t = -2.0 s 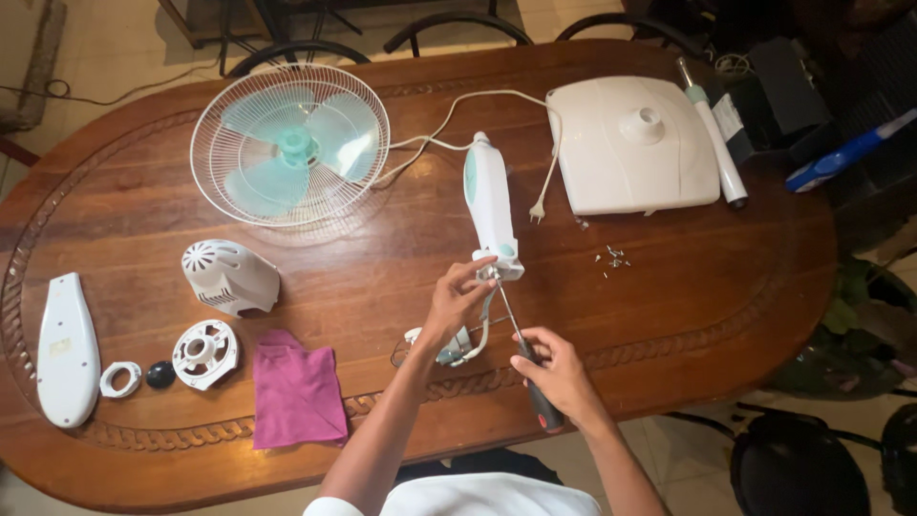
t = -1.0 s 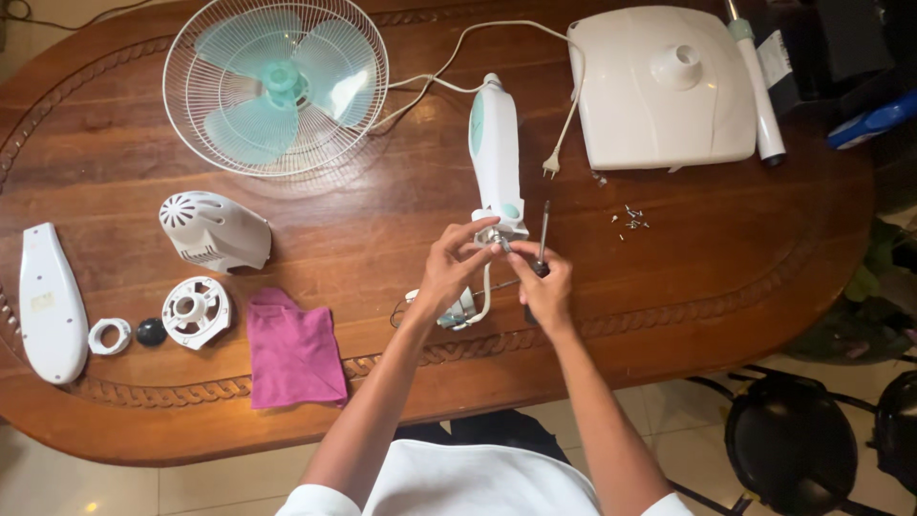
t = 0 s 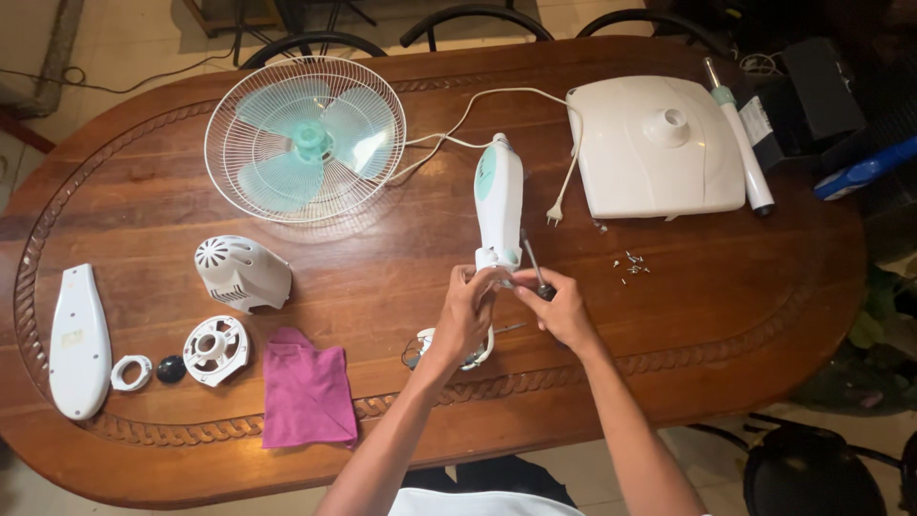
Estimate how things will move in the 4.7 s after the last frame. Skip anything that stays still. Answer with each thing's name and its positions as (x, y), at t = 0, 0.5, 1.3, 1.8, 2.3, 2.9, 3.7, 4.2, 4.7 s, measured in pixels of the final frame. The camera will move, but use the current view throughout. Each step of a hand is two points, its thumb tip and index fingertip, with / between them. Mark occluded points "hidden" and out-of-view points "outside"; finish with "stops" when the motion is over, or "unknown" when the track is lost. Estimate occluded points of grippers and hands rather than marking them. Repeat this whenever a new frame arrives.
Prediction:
black-handled screwdriver: (540, 280) (551, 339) (551, 352) (551, 358) (538, 365) (542, 372) (545, 366) stops
left hand: (494, 289)/(504, 273) (496, 292)/(509, 274) (499, 292)/(514, 277) (493, 301)/(514, 286) (492, 298)/(510, 285) (519, 293)/(530, 281) stops
right hand: (520, 291)/(517, 280) (548, 364)/(547, 322) (548, 373)/(545, 337) (550, 379)/(545, 345) (536, 383)/(537, 371) (542, 373)/(536, 375) (549, 366)/(542, 379) stops

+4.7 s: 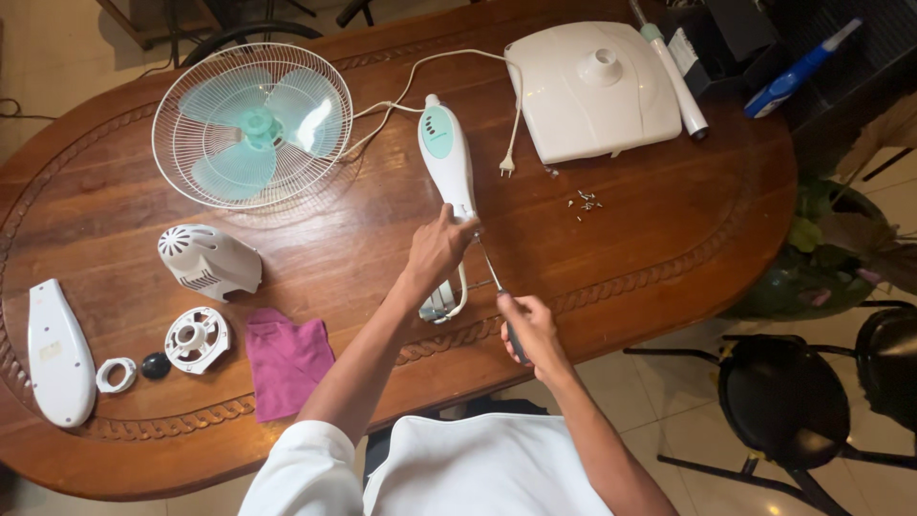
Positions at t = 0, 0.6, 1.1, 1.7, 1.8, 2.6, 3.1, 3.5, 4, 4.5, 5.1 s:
black-handled screwdriver: (504, 298) (495, 297) (492, 291) (511, 288) (511, 292) (511, 300) (505, 297) (502, 295) (505, 293) (545, 290) (527, 289)
white fan column with teal control panel: (446, 158) (445, 160) (449, 155) (448, 144) (447, 146) (440, 153) (438, 153) (438, 152) (438, 153) (427, 160) (426, 187)
left hand: (471, 234)/(478, 224) (459, 238)/(469, 218) (461, 236)/(467, 214) (476, 232)/(484, 210) (477, 235)/(484, 213) (476, 233)/(485, 209) (476, 230)/(482, 209) (473, 232)/(479, 210) (472, 231)/(478, 210) (440, 242)/(447, 217) (423, 295)/(418, 263)
right hand: (509, 303)/(506, 311) (503, 297)/(490, 312) (488, 304)/(500, 305) (512, 295)/(514, 305) (517, 290)/(512, 306) (510, 292)/(500, 306) (507, 290)/(500, 309) (505, 283)/(499, 301) (516, 276)/(500, 298) (540, 295)/(554, 300) (427, 233)/(429, 239)

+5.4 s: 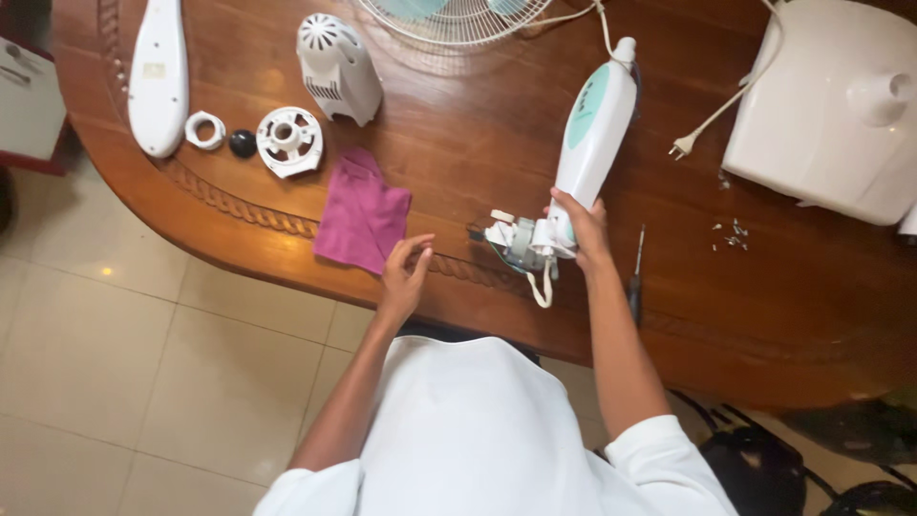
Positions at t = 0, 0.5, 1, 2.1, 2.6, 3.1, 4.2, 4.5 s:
white fan column with teal control panel: (593, 138) (589, 139) (587, 131) (575, 106) (593, 118) (560, 105) stops
grey metal fan motor: (519, 242) (519, 242) (509, 247) (489, 260) (501, 251) stops
pink cloth: (362, 215) (362, 215) (362, 215) (362, 215) (323, 195) (344, 198) (406, 139) (406, 139)
left hand: (429, 250)/(431, 236) (467, 243)/(471, 229) (531, 256)/(517, 202) (522, 269)/(500, 223) (319, 220)/(307, 214) (293, 175)/(311, 187) (311, 190)/(309, 194) (326, 195)/(326, 192)
right hand: (555, 192)/(565, 190) (576, 214)/(623, 194) (607, 313)/(607, 308) (543, 214)/(560, 188) (519, 222)/(528, 197) (343, 179)/(352, 139) (356, 176)/(357, 168) (357, 183)/(359, 171)

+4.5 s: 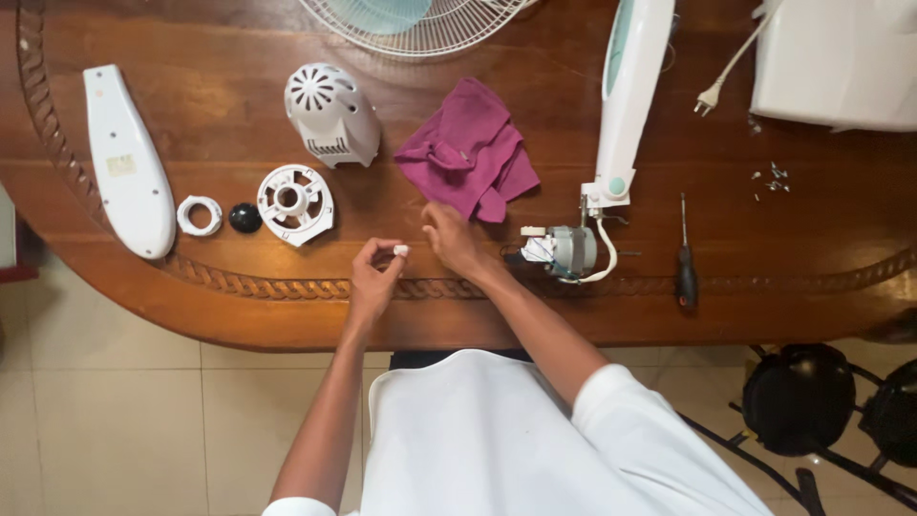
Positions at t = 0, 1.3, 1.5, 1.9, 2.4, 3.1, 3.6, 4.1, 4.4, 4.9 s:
white fan column with teal control panel: (632, 86) (632, 86) (632, 86) (632, 86) (632, 86) (632, 86) (632, 86) (632, 86) (632, 86) (641, 108)
grey metal fan motor: (566, 251) (546, 267) (545, 268) (540, 273) (532, 269) (536, 277) (538, 286) (539, 294) (537, 291) (544, 292)
small white plastic bushing: (401, 251) (596, 205) (598, 209) (591, 214) (581, 239) (581, 246) (580, 254) (584, 263) (576, 262) hidden
left hand: (404, 250)/(401, 246) (599, 211)/(595, 201) (604, 216)/(598, 205) (594, 217)/(588, 206) (580, 246)/(570, 222) (579, 253)/(566, 215) (579, 259)/(565, 218) (582, 264)/(574, 230) (580, 264)/(577, 233) (586, 341)/(588, 258)
right hand: (428, 226)/(428, 213) (587, 283)/(585, 278) (590, 286)/(585, 279) (584, 287)/(582, 280) (595, 213)/(595, 209) (581, 227)/(574, 216) (595, 254)/(578, 235) (588, 261)/(579, 243) (587, 268)/(571, 259) (589, 179)/(613, 169)

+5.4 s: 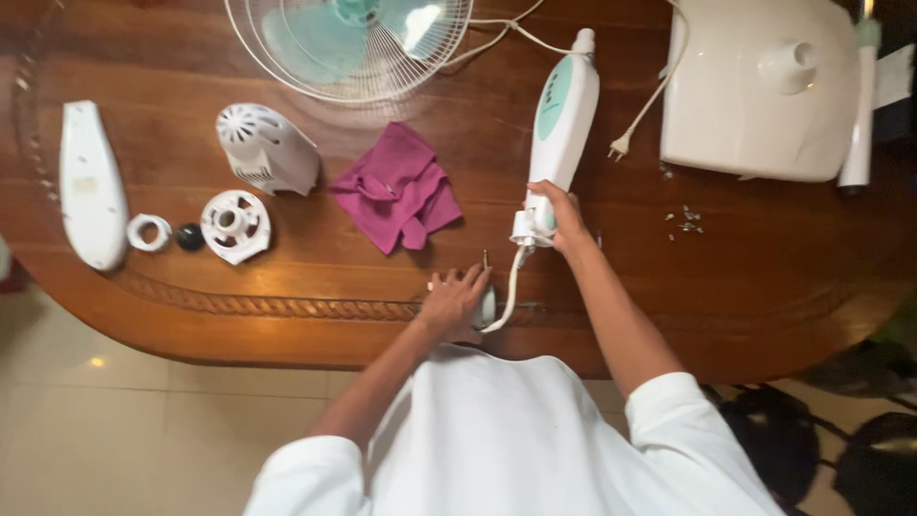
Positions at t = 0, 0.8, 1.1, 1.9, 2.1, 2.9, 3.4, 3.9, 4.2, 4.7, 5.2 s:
white fan column with teal control panel: (562, 132) (543, 110) (539, 107) (512, 85) (514, 87) (523, 119) (514, 131) (516, 134) (519, 134) (524, 119) outside
grey metal fan motor: (473, 304) (453, 291) (438, 288) (426, 278) (418, 270) (411, 271) (405, 272) (415, 262) (416, 260) (397, 255) (360, 265)
small white plastic bushing: hidden hidden hidden hidden hidden (431, 237) (423, 242) (433, 236) (439, 241) (430, 227) (374, 192)
left hand: (471, 341)/(483, 266) (441, 327)/(478, 256) (418, 321)/(469, 250) (425, 292)/(452, 246) (413, 308)/(439, 238) (435, 254)/(430, 237) (421, 254)/(407, 234) (409, 244)/(415, 260) (420, 246)/(421, 253) (428, 267)/(382, 237) (396, 266)/(304, 266)
right hand: (530, 187)/(528, 190) (508, 167)/(511, 169) (501, 156)/(501, 160) (475, 158)/(538, 152) (481, 164)/(545, 155) (510, 166)/(530, 171) (507, 161)/(506, 167) (517, 165)/(508, 170) (522, 169)/(510, 177) (514, 155)/(509, 162) outside

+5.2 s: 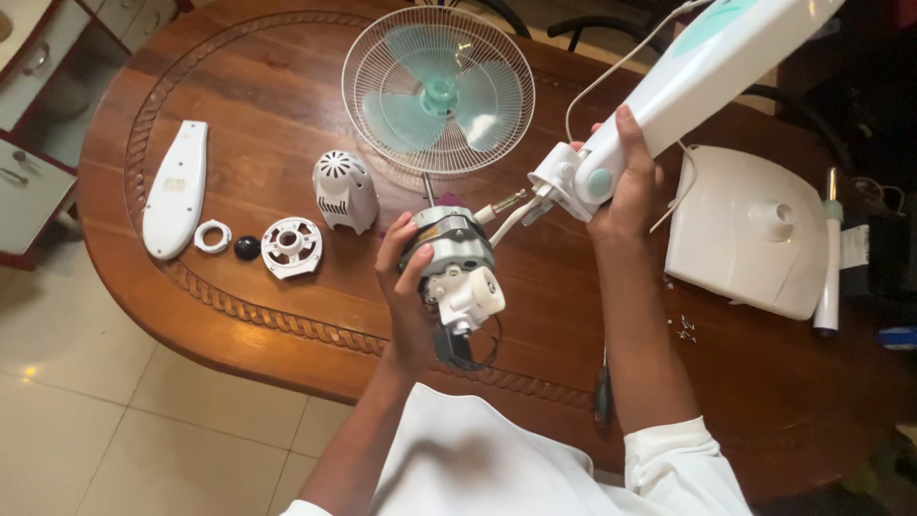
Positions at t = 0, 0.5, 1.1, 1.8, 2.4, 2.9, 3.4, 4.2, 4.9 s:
white fan column with teal control panel: (702, 75) (713, 97) (760, 113) (795, 97) (835, 96) (788, 132) (663, 179) (561, 252) (473, 250)
grey metal fan motor: (457, 265) (460, 278) (453, 270) (470, 250) (496, 235) (498, 250) (513, 291) (509, 319) (506, 318)
left hand: (475, 278)/(427, 249) (494, 304)/(433, 267) (489, 291)/(425, 253) (496, 269)/(428, 226) (433, 301)/(464, 182) (469, 218)/(498, 205) (489, 260)/(496, 260) (506, 331)/(510, 252) (481, 306)/(490, 283)
right hand: (624, 116)/(614, 118) (643, 128)/(629, 123) (645, 138)/(686, 125) (623, 140)/(658, 120) (664, 127)/(768, 121) (603, 160)/(728, 155) (521, 247)/(542, 224) (499, 298)/(510, 276) (552, 263)/(545, 248)

